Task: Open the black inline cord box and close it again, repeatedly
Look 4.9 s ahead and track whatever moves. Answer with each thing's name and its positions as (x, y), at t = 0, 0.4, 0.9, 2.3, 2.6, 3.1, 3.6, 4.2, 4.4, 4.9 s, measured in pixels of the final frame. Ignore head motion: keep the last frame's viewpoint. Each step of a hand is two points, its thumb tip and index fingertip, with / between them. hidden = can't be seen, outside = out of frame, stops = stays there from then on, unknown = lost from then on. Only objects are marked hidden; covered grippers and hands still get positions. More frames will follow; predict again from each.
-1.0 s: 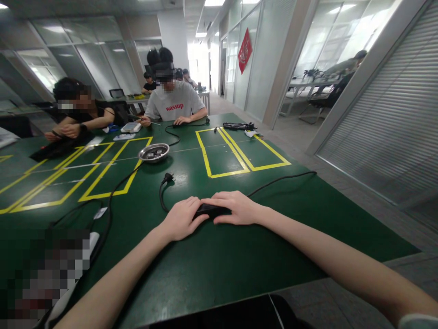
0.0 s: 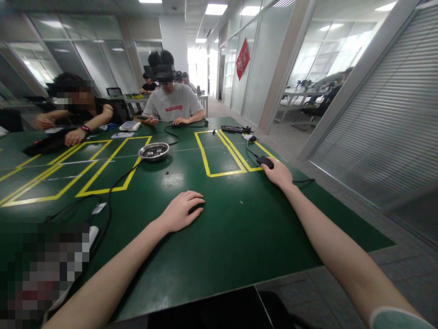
black power cord with inline circuit board: (266, 164) (269, 163) (267, 162) (268, 163) (268, 165) (220, 203) (213, 203) (215, 207) (211, 207) (204, 208)
black plastic box lid: (266, 162) (269, 162) (267, 159) (264, 163) (263, 165) (218, 203) (200, 210) (199, 195) stops
black plastic box base: (266, 165) (268, 165) (261, 165) (263, 166) (264, 168) (219, 210) (214, 230) (209, 224) (210, 224) (208, 217)
left hand: (202, 208)/(206, 205) (202, 209)/(205, 205) (202, 209)/(205, 205) (202, 209)/(206, 205) (202, 209)/(206, 205) (210, 223)/(212, 204) (206, 221)/(211, 198) (199, 220)/(211, 194) (203, 220)/(210, 194) (201, 215)/(210, 194)
right hand: (262, 165)/(266, 159) (264, 165)/(269, 159) (262, 163)/(265, 158) (261, 165)/(268, 156) (264, 168)/(266, 162) (221, 208)/(212, 200) (216, 206)/(218, 200) (223, 206)/(224, 204) (217, 205)/(217, 205) (209, 205)/(208, 207)

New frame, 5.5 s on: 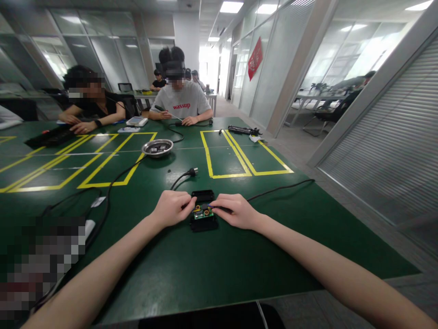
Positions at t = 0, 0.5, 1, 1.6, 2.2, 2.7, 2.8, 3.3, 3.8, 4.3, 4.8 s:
black power cord with inline circuit board: (203, 212) (204, 223) (203, 217) (205, 217) (204, 217) (203, 216) (205, 216) (205, 216) (205, 218) stops
black plastic box lid: (203, 196) (203, 196) (203, 196) (203, 196) (203, 196) (203, 196) (202, 196) (206, 204) (205, 213) (204, 212) (205, 215)
left hand: (195, 200)/(183, 213) (200, 212)/(185, 223) (197, 204)/(188, 215) (198, 204)/(190, 212) (199, 205)/(192, 213) (195, 196)/(191, 204) (192, 194)/(191, 196) (192, 201)/(196, 199) (200, 202)/(197, 210) (201, 205)/(199, 210) (202, 211)/(197, 213)
right hand: (212, 210)/(207, 210) (212, 220)/(211, 220) (213, 210)/(221, 217) (211, 205)/(217, 211) (209, 209)/(217, 213) (209, 204)/(211, 200) (210, 202)/(207, 191) (215, 203)/(205, 200) (207, 221)/(199, 213) (209, 216)/(203, 212) (209, 223)/(205, 218)

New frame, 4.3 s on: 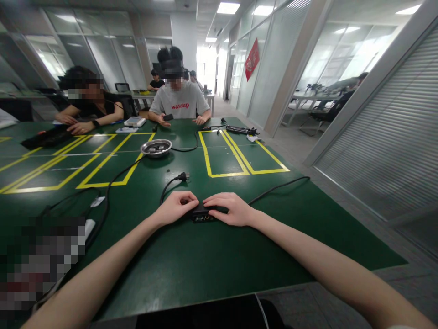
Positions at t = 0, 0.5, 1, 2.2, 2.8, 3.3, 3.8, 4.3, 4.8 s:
black power cord with inline circuit board: (204, 217) (204, 217) (206, 217) (208, 210) (209, 208) (209, 207) (209, 207) (235, 172) (263, 166)
black plastic box lid: (203, 209) (204, 213) (206, 213) (208, 208) (209, 206) (209, 205) (209, 204) (235, 170) (263, 164)
black plastic box base: (204, 219) (204, 220) (206, 220) (208, 213) (209, 210) (209, 210) (209, 209) (235, 174) (263, 168)
left hand: (200, 203)/(198, 207) (201, 209)/(196, 211) (204, 208)/(199, 212) (209, 217)/(192, 213) (210, 213)/(196, 209) (210, 213)/(203, 206) (208, 210)/(204, 206) (202, 204)/(208, 195) (205, 208)/(207, 212)
right hand: (208, 213)/(202, 210) (208, 220)/(204, 215) (208, 219)/(203, 212) (208, 222)/(206, 209) (209, 214)/(209, 207) (211, 214)/(208, 207) (211, 217)/(201, 199) (232, 177)/(230, 166) (259, 167)/(264, 162)

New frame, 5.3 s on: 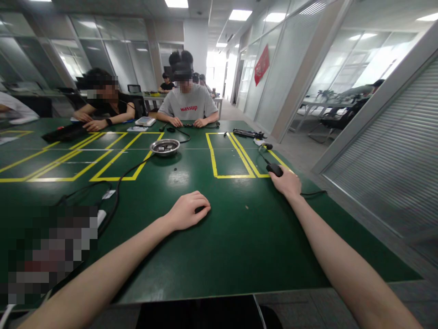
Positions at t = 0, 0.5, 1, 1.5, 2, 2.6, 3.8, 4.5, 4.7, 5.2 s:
black power cord with inline circuit board: (275, 170) (277, 170) (281, 171) (284, 170) (273, 174) (222, 213) (212, 207) (211, 203) stops
black plastic box lid: (275, 168) (276, 169) (274, 174) (272, 174) (267, 173) (206, 214) (206, 189) stops
black plastic box base: (274, 172) (272, 173) (273, 177) (273, 177) (270, 178) (221, 230) (214, 220) (214, 217) stops
left hand: (209, 208)/(211, 213) (210, 208)/(211, 212) (209, 208)/(211, 213) (210, 208)/(211, 212) (210, 207)/(212, 212) (214, 222)/(216, 208) (202, 216)/(215, 192) (203, 214)/(215, 189) (203, 213)/(215, 189) (205, 213)/(215, 195)
right hand: (271, 169)/(278, 164) (273, 170)/(278, 167) (276, 170)/(279, 168) (276, 169)/(280, 167) (263, 177)/(267, 172) (221, 221)/(214, 213) (219, 208)/(221, 207) (215, 203)/(217, 202) stops

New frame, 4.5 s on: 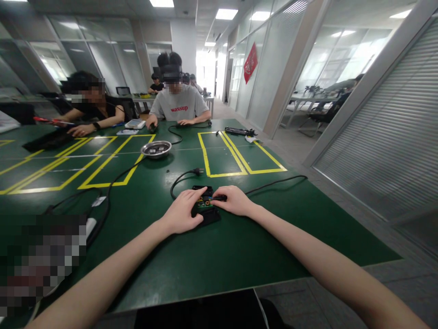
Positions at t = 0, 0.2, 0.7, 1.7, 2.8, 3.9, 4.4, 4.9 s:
black power cord with inline circuit board: (205, 203) (205, 202) (205, 202) (203, 201) (205, 212) (205, 210) stops
left hand: (197, 214)/(209, 188) (198, 213)/(209, 189) (199, 213)/(208, 194) (195, 192)/(194, 196) (197, 199)/(185, 214) (197, 199)/(189, 211) (195, 197)/(188, 210) (194, 195)/(192, 199)
right hand: (210, 203)/(211, 201) (210, 203)/(212, 201) (210, 202)/(211, 200) (209, 200)/(211, 199) (212, 203)/(219, 209) (213, 203)/(217, 208) (211, 198)/(216, 204) (211, 198)/(214, 202)

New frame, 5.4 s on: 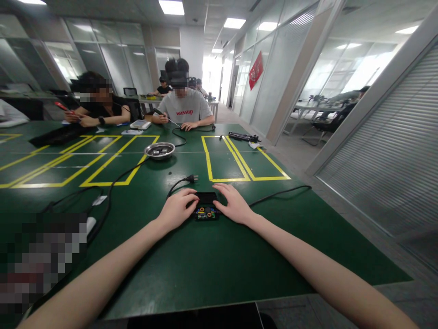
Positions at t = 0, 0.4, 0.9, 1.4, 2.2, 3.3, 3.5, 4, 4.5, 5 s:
black power cord with inline circuit board: (206, 213) (206, 213) (208, 214) (208, 215) (208, 215) (209, 212) (206, 211) (208, 209) (205, 209) (258, 167)
black plastic box lid: (206, 196) (207, 203) (208, 209) (208, 211) (208, 212) (209, 209) (206, 208) (208, 207) (205, 206) (258, 165)
black plastic box base: (207, 216) (207, 216) (208, 217) (208, 218) (208, 218) (208, 215) (206, 214) (208, 212) (205, 212) (257, 169)
left hand: (196, 200)/(199, 202) (192, 206)/(201, 196) (202, 222)/(203, 208) (203, 222)/(204, 210) (203, 223)/(206, 210) (207, 218)/(203, 209) (206, 215)/(201, 213) (207, 216)/(198, 209) (205, 210)/(201, 207) (201, 209)/(208, 198)
right hand: (214, 201)/(209, 189) (214, 203)/(207, 201) (214, 218)/(209, 211) (215, 219)/(208, 210) (212, 221)/(211, 213) (209, 219)/(205, 208) (210, 222)/(203, 215) (208, 217)/(204, 205) (210, 217)/(198, 202) (254, 170)/(256, 160)

